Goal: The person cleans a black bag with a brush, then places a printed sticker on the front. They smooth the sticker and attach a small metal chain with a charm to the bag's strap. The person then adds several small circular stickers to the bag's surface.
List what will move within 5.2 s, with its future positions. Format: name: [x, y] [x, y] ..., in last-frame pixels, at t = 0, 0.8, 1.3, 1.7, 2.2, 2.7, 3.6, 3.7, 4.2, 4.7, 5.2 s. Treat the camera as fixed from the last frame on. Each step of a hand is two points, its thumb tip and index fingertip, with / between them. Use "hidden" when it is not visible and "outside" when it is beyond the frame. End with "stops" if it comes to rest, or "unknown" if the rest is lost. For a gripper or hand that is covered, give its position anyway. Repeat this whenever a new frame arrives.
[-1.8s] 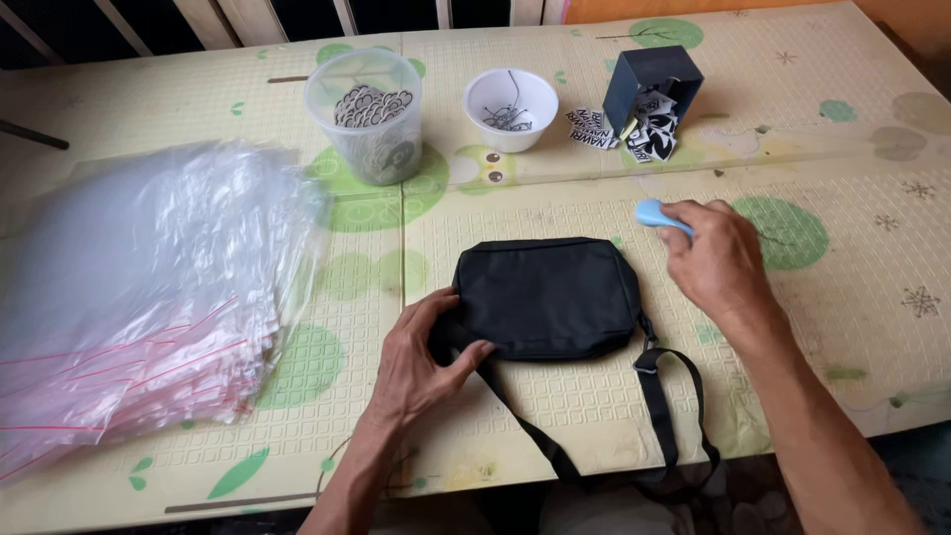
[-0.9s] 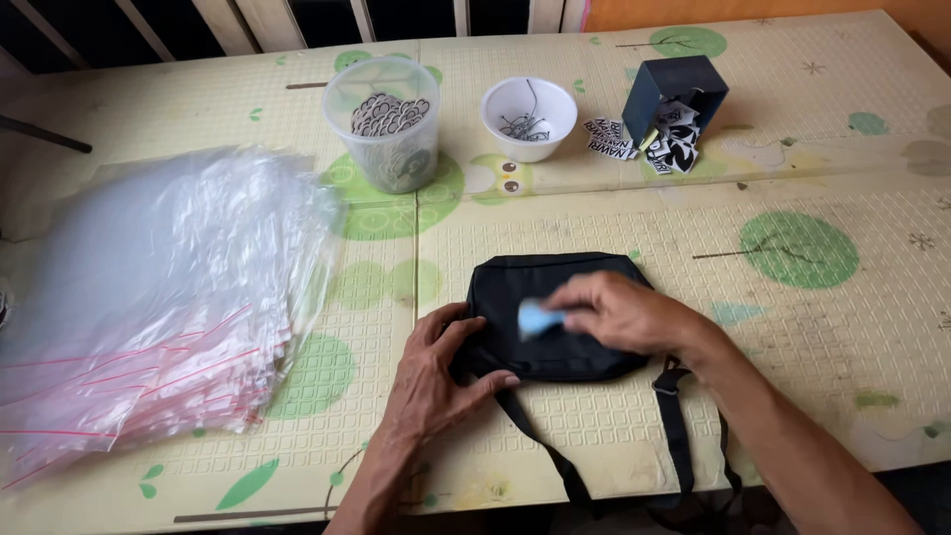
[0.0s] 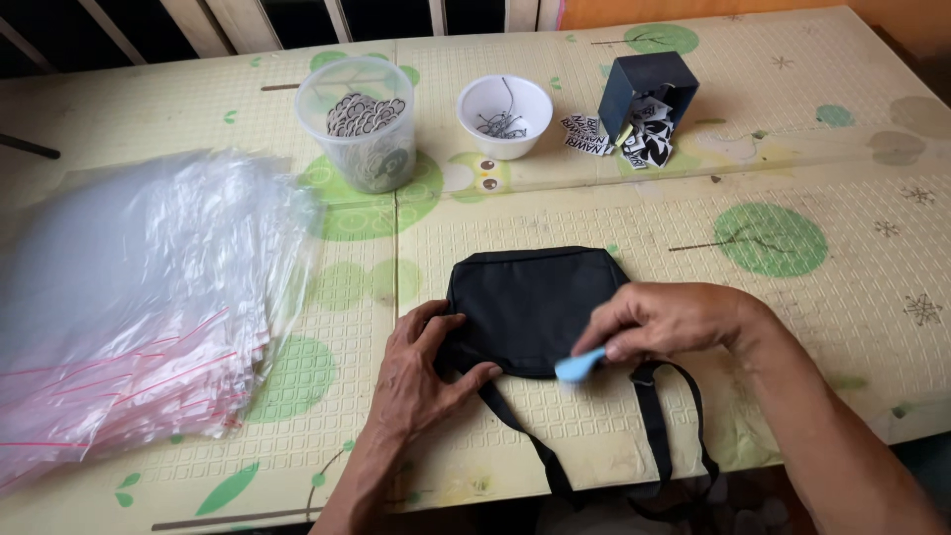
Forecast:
light blue brush: [593, 358] [624, 267] [612, 320] [528, 272] [641, 367] [632, 322] [639, 328] [616, 408] [543, 281] [634, 358] [665, 258]
right hand: [603, 356]/[575, 361] [642, 286]/[620, 271] [634, 331]/[594, 316] [530, 285]/[511, 258] [651, 368]/[620, 366] [647, 340]/[612, 323] [654, 341]/[626, 324] [631, 413]/[597, 400] [553, 296]/[532, 274] [652, 369]/[625, 356] [666, 276]/[657, 242]

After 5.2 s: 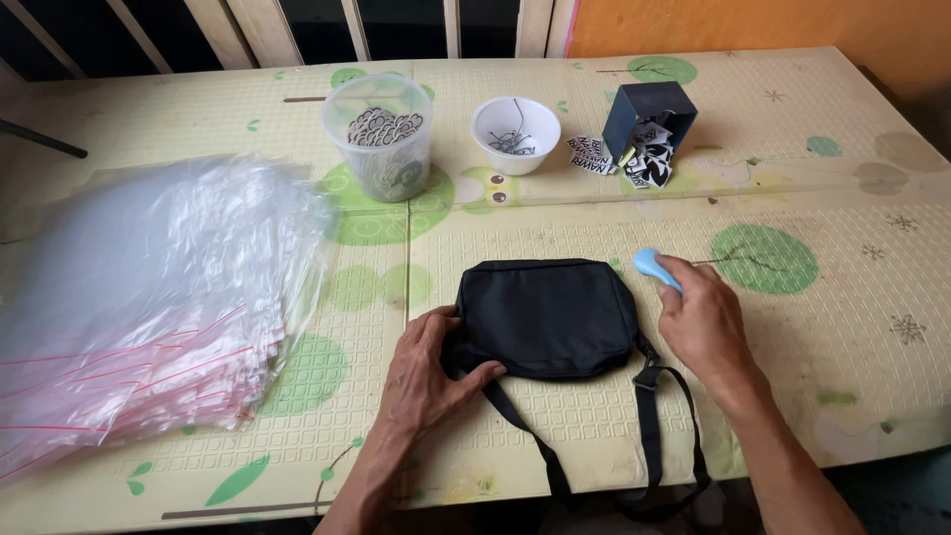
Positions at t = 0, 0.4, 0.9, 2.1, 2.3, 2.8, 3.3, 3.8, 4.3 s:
black shoulder bag: [545, 318] [548, 319] [558, 314] [554, 318] [552, 318] [558, 315] [539, 333] [546, 338] [594, 274]
light blue brush: [664, 273] [675, 322] [529, 373] [700, 354] [651, 316] [458, 329] [640, 311] [683, 305] hidden
left hand: [502, 369]/[461, 326] [499, 364]/[497, 340] [500, 326]/[481, 342] [561, 367]/[532, 352] [559, 375]/[551, 350] [530, 382]/[523, 364] [632, 396]/[597, 333] [632, 377]/[651, 335] [481, 304]/[466, 273]
right hand: [665, 290]/[658, 259] [673, 345]/[676, 293] [542, 393]/[526, 372] [707, 386]/[700, 357] [655, 332]/[647, 309] [465, 332]/[455, 321] [624, 332]/[634, 343] [674, 317]/[671, 326] [691, 295]/[682, 301]

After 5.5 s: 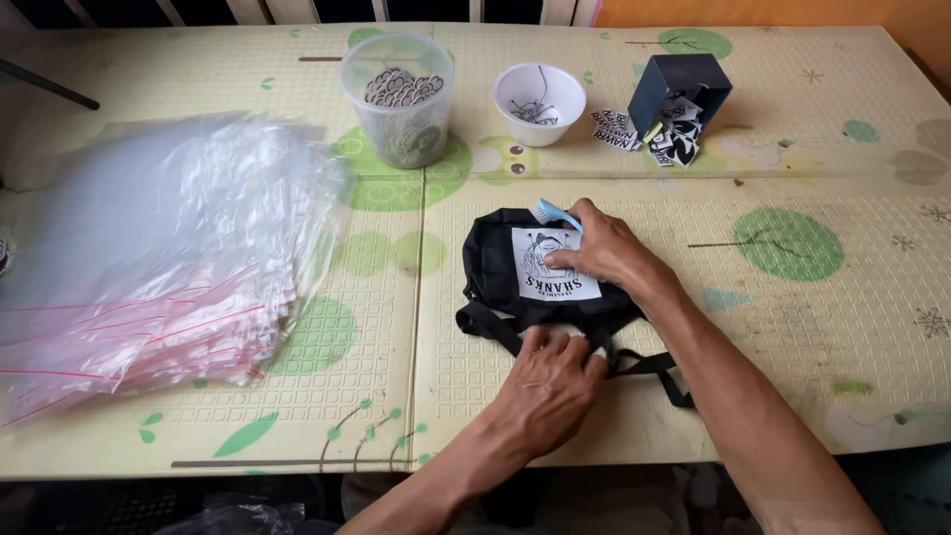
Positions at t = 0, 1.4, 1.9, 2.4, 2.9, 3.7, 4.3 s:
light blue brush: [565, 217] [522, 214] [525, 288] [564, 238] [587, 242] [650, 314] [521, 227]
left hand: [572, 380]/[589, 369] [499, 308]/[467, 269] [504, 307]/[479, 267] [505, 309]/[486, 267] stops
right hand: [545, 262]/[573, 223] [524, 223]/[513, 202] [538, 279]/[513, 277] [566, 247]/[557, 236] [598, 247]/[580, 239] [666, 312]/[635, 320] [525, 239]/[515, 221]

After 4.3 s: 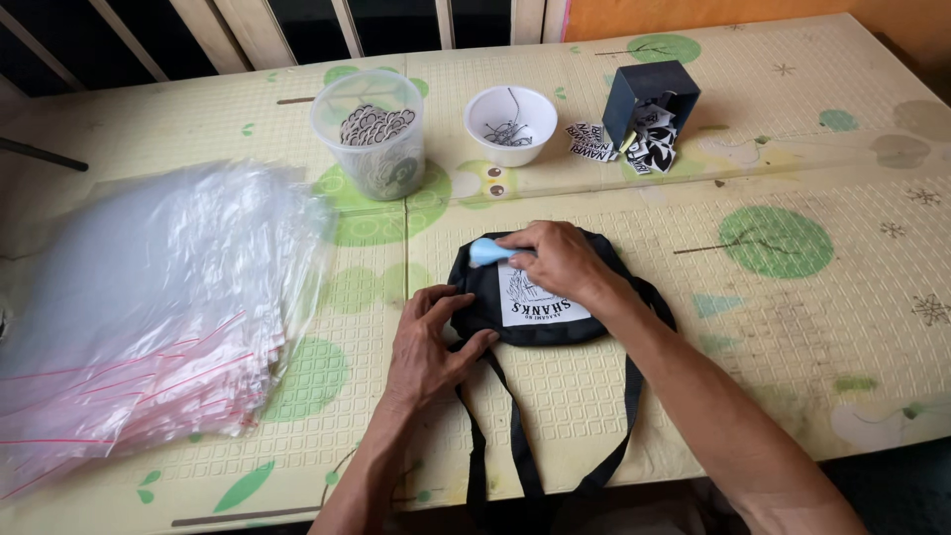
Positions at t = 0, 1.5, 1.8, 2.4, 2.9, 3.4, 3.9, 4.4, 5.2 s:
light blue brush: [504, 253] [595, 287] [588, 285] [519, 212] [535, 219] [639, 198] [621, 201] [605, 218] [623, 263]
left hand: [491, 335]/[472, 295] [477, 273]/[447, 238] [470, 280]/[479, 263] [515, 306]/[490, 281] [511, 306]/[485, 277] [574, 254]/[571, 218] [560, 238]/[568, 233] [548, 232]/[551, 231] [565, 238]/[569, 234]
right hand: [509, 264]/[498, 247] [596, 307]/[588, 280] [596, 300]/[591, 273] [523, 225]/[514, 206] [543, 232]/[537, 226] [644, 209]/[639, 185] [625, 208]/[615, 188] [614, 228]/[594, 211] [643, 287]/[624, 276]

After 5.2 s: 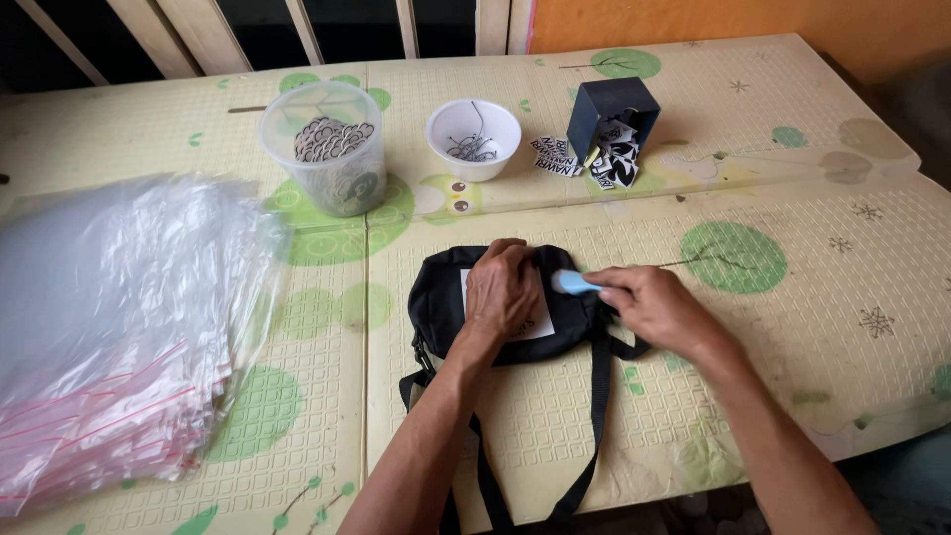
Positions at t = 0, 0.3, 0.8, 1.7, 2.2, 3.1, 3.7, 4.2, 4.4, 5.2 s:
light blue brush: [587, 285] [633, 260] [635, 305] [718, 329] [506, 356] [560, 363] [697, 362] stops
left hand: [528, 258]/[533, 253] [562, 265]/[531, 262] [563, 265]/[531, 260] [503, 313]/[480, 321] [501, 281]/[494, 294] [501, 284]/[474, 299] [502, 297]/[495, 318] [501, 305]/[490, 325] stops
right hand: [608, 308]/[588, 297] [649, 274]/[626, 255] [654, 326]/[633, 293] [722, 349]/[722, 315] [515, 390]/[501, 358] [565, 384]/[565, 352] [583, 343]/[632, 304] [614, 345]/[647, 315] [622, 305]/[630, 293] [643, 264]/[643, 256]

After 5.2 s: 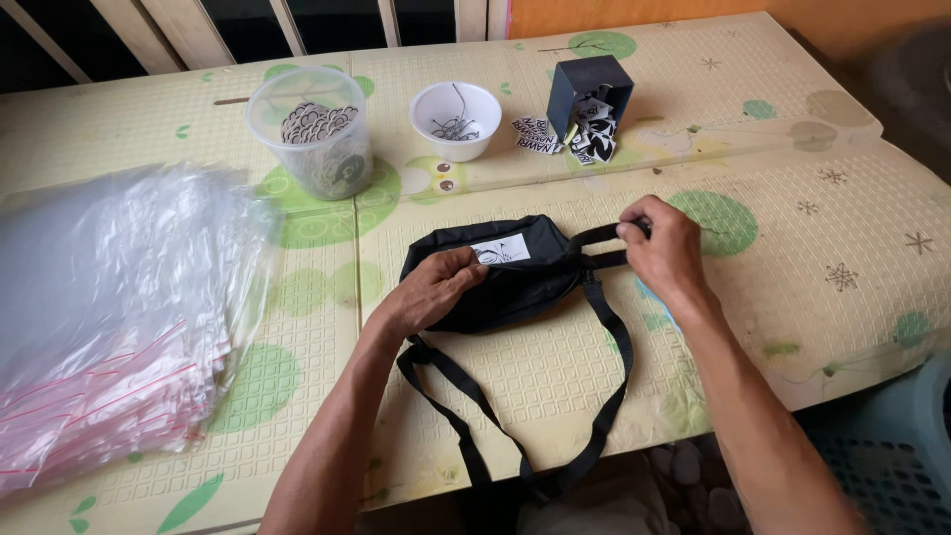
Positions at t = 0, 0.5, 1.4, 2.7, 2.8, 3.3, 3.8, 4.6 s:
left hand: [485, 268]/[476, 290] [488, 274]/[481, 291] [491, 269]/[486, 277] [487, 285]/[484, 292] [488, 279]/[484, 286] [488, 287]/[480, 288] [520, 319]/[500, 283] [516, 283]/[506, 276]
right hand: [621, 229]/[622, 221] [601, 205]/[601, 190] [421, 328]/[421, 322] [568, 319]/[580, 313] [529, 308]/[535, 284] [522, 282]/[544, 272] [560, 274]/[557, 251] [551, 286]/[563, 265]

